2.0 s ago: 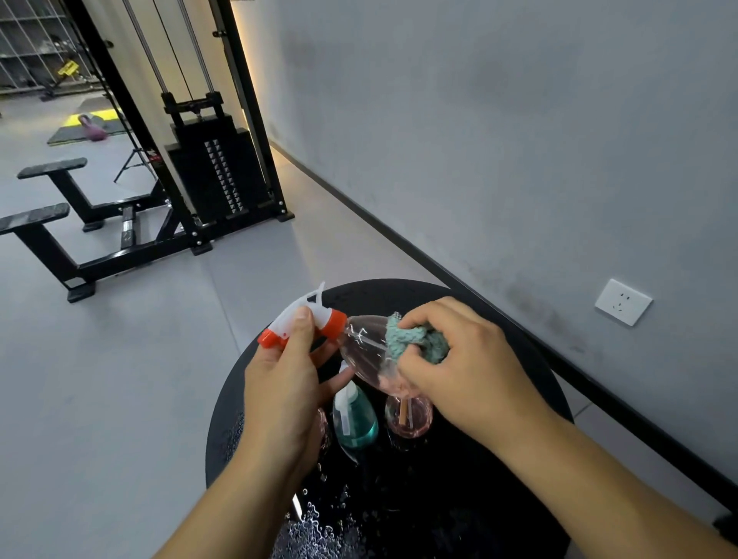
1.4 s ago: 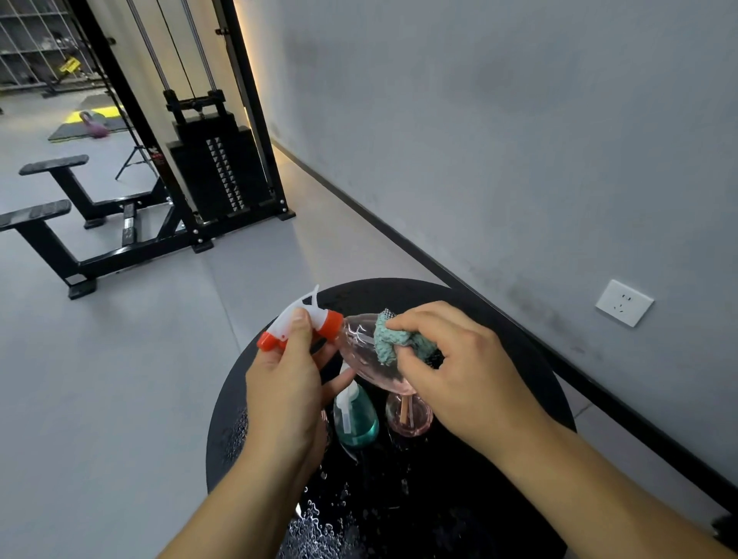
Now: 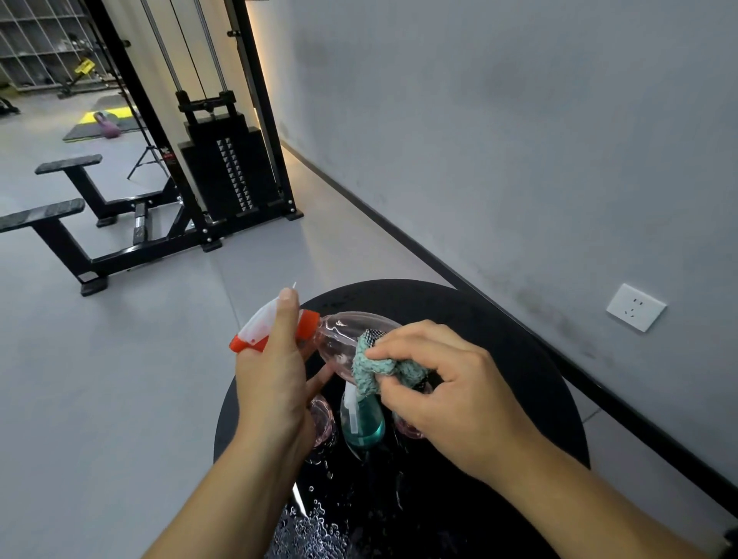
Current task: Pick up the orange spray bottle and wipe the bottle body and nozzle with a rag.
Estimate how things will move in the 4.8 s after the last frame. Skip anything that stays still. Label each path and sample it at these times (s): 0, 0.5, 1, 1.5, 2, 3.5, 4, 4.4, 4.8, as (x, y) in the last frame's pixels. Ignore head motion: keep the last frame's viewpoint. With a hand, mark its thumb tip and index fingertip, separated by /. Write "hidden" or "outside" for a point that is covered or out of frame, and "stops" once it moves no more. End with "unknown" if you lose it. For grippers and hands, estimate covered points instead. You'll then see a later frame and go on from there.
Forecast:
clear spray bottle with orange trigger: (338, 337) (336, 334) (337, 332) (338, 333) (348, 330) (364, 334) stops
green knitted rag: (382, 369) (370, 388) (369, 389) (402, 341) (415, 343) (406, 332) (385, 347) (387, 343) (392, 343)
left hand: (290, 289)/(302, 303) (305, 307)/(302, 316) (295, 292)/(306, 306) (308, 303)/(304, 305) (315, 307)/(310, 317) (327, 313)/(336, 320) stops
right hand: (388, 379)/(371, 358) (375, 397)/(357, 376) (377, 403)/(356, 380) (409, 352)/(398, 327) (417, 352)/(406, 330) (416, 345)/(402, 322) (409, 371)/(376, 345) (411, 364)/(384, 341) (413, 362)/(388, 341)

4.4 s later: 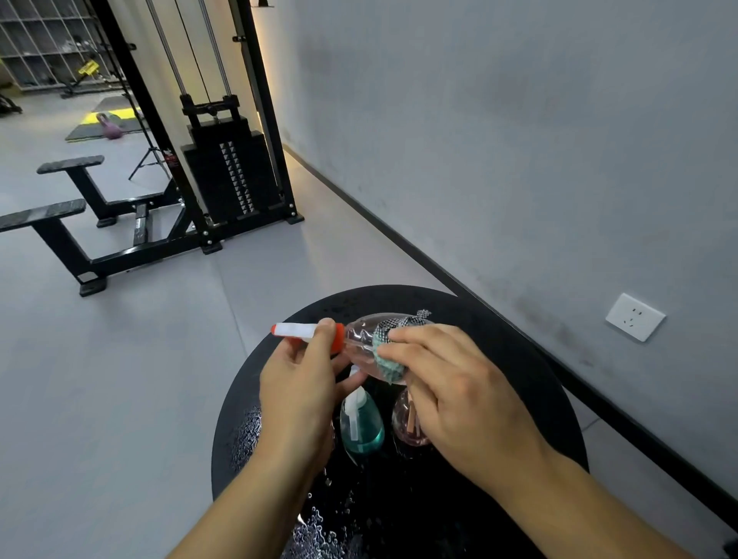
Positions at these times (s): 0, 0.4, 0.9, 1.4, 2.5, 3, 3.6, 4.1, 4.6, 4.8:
clear spray bottle with orange trigger: (360, 342) (362, 341) (368, 334) (373, 342) (380, 354) (373, 341) (358, 345) (356, 339) stops
green knitted rag: (390, 350) (394, 350) (409, 344) (398, 348) (401, 352) (414, 344) (396, 348) (399, 351) (412, 343) (413, 342)
left hand: (328, 322)/(336, 330) (328, 322)/(335, 331) (333, 320)/(333, 317) (350, 322)/(350, 316) (357, 325)/(355, 306) (342, 317)/(335, 282) (322, 322)/(331, 316) (322, 315)/(325, 299) (303, 308)/(313, 292) (315, 312)/(328, 301)
right hand: (414, 372)/(387, 348) (415, 370)/(391, 349) (427, 359)/(403, 340) (422, 360)/(397, 338) (422, 360)/(395, 341) (438, 354)/(408, 336) (418, 371)/(391, 340) (425, 373)/(396, 346) (433, 355)/(412, 331) (432, 355)/(413, 329)

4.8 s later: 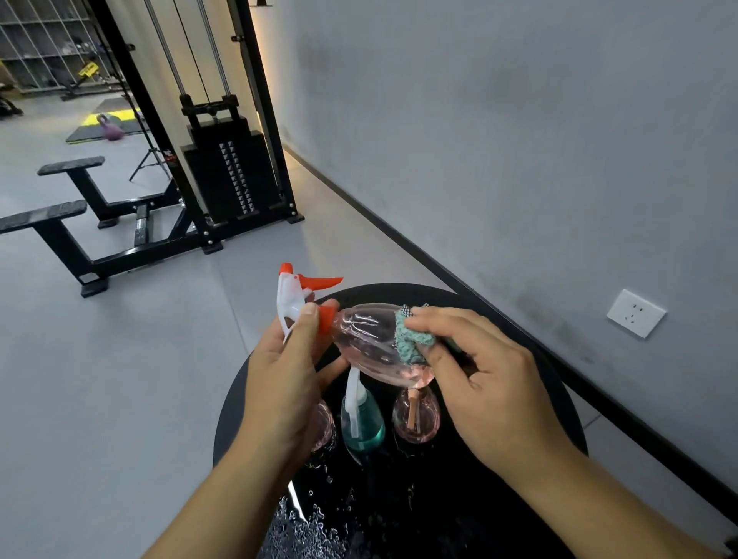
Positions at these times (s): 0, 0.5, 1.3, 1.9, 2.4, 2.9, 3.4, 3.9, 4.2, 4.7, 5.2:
clear spray bottle with orange trigger: (357, 333) (350, 347) (366, 379) (410, 410) (408, 409) (399, 397) (402, 397) (399, 391) (397, 380) (393, 376) (381, 370)
green knitted rag: (412, 338) (422, 344) (464, 318) (448, 313) (405, 322) (415, 313) (423, 316) (430, 313) (432, 322) (433, 321) (431, 336)
left hand: (314, 308)/(326, 298) (325, 311)/(344, 316) (370, 338)/(376, 343) (426, 379)/(422, 366) (442, 448)/(420, 370) (425, 437)/(408, 362) (432, 439)/(408, 366) (419, 421)/(408, 357) (417, 405)/(401, 351) (418, 401)/(401, 348) (411, 396)/(390, 342)
right hand: (431, 351)/(411, 324) (442, 344)/(426, 322) (476, 308)/(466, 291) (458, 314)/(449, 290) (428, 340)/(410, 310) (444, 339)/(420, 309) (450, 336)/(426, 309) (455, 334)/(432, 305) (458, 334)/(432, 314) (461, 327)/(437, 303) (456, 339)/(433, 319)

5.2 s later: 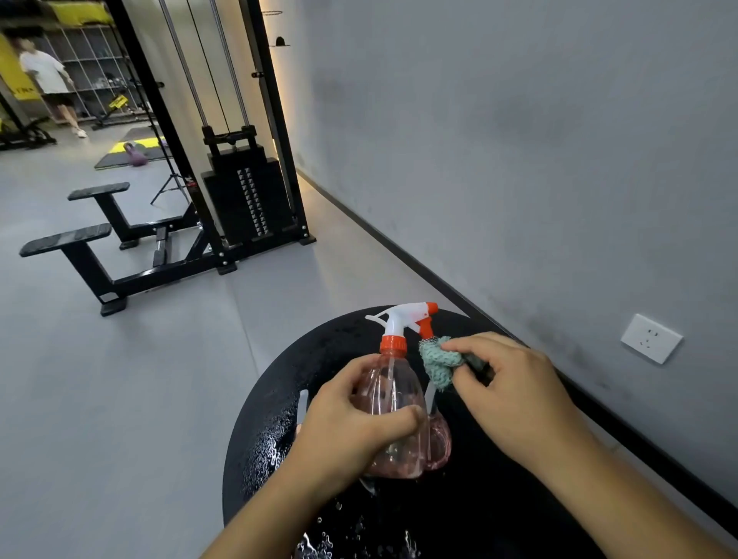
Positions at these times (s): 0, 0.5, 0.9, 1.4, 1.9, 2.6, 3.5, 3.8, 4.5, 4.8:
clear spray bottle with orange trigger: (392, 394) (376, 378) (374, 381) (382, 385) (385, 388) (372, 376) (385, 386) (380, 381) (353, 350) (349, 359)
green knitted rag: (441, 361) (463, 346) (467, 323) (454, 333) (428, 344) (492, 318) (455, 349) (458, 355) (462, 348) (459, 347)
left hand: (422, 422)/(401, 367) (400, 418)/(379, 343) (381, 418)/(381, 348) (389, 427)/(390, 352) (394, 431)/(397, 356) (385, 417)/(382, 347) (404, 436)/(390, 349) (395, 428)/(388, 347) (385, 382)/(350, 331) (354, 380)/(347, 342)
right hand: (466, 364)/(442, 344) (482, 348)/(463, 325) (486, 326)/(472, 298) (478, 340)/(455, 315) (459, 354)/(433, 328) (509, 320)/(498, 296) (470, 346)/(454, 322) (474, 352)/(456, 331) stops

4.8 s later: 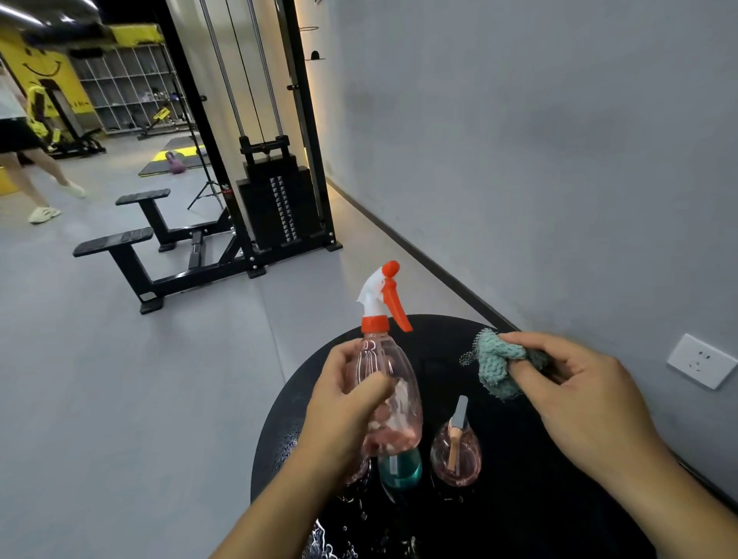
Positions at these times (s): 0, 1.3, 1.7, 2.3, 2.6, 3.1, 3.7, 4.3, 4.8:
clear spray bottle with orange trigger: (384, 369) (432, 409) (449, 431) (453, 441) (451, 439) (446, 437) (444, 424) stops
green knitted rag: (498, 362) (477, 334) (478, 346) (471, 347) (467, 355) (468, 358) (484, 360) (486, 359) (479, 363)
left hand: (389, 390)/(381, 351) (438, 418)/(435, 376) (456, 436)/(460, 392) (459, 447)/(469, 409) (460, 452)/(452, 416) (458, 447)/(447, 412) (457, 432)/(443, 394) (453, 427)/(438, 389) (453, 430)/(437, 393)
right hand: (513, 363)/(500, 343) (499, 347)/(483, 317) (501, 355)/(477, 331) (494, 357)/(470, 334) (491, 365)/(464, 344) (489, 373)/(466, 353) (504, 370)/(480, 353) (510, 365)/(485, 346) (501, 370)/(475, 351)

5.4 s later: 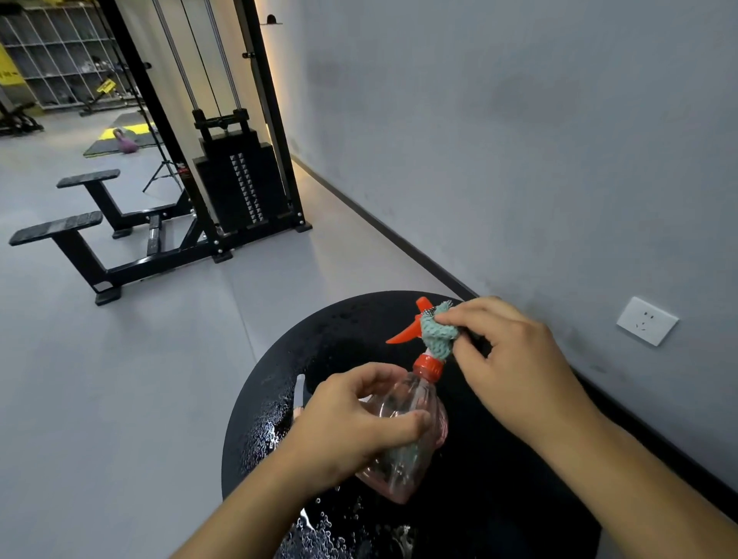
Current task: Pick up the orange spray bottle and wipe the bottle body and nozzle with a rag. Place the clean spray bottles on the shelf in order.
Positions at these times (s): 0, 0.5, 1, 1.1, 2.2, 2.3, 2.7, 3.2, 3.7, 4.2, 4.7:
clear spray bottle with orange trigger: (413, 408) (421, 394) (495, 452) (500, 453) (492, 423) (490, 424) (487, 429) (487, 429) (484, 429) (487, 430) (551, 440)
green knitted rag: (438, 330) (529, 367) (615, 425) (610, 427) (544, 447) (540, 448) (535, 453) (552, 478) stops
left hand: (424, 420)/(411, 383) (440, 409)/(425, 369) (533, 482)/(492, 427) (537, 479)/(499, 435) (518, 447)/(485, 404) (518, 456)/(480, 402) (508, 471)/(471, 410) (456, 457)/(439, 403) (409, 426)/(393, 376) (407, 413)/(388, 361) (460, 453)/(438, 385)
right hand: (457, 334)/(433, 318) (545, 361)/(520, 341) (623, 413)/(595, 391) (619, 417)/(594, 396) (557, 446)/(543, 431) (551, 447)/(539, 432) (543, 452)/(533, 430) (516, 432)/(520, 398) (486, 422)/(493, 402) (489, 422)/(494, 408) (560, 430)/(565, 411)

